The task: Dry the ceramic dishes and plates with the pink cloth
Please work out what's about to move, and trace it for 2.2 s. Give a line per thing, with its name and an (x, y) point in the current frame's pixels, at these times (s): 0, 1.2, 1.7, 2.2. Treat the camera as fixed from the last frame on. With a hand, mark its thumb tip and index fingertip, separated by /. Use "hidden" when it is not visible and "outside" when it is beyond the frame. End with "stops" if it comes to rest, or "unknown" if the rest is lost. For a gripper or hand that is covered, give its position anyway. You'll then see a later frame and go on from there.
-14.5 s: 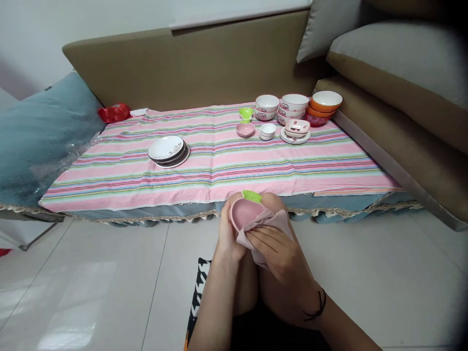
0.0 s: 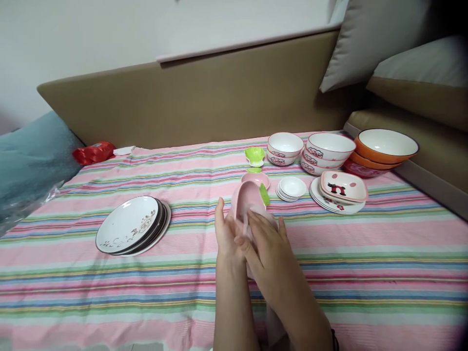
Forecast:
pale pink cloth: (260, 222) (249, 225) (245, 231) (267, 270)
right hand: (240, 235)/(241, 217) (220, 253)/(232, 213) (225, 252)/(234, 206) (238, 226)/(241, 199)

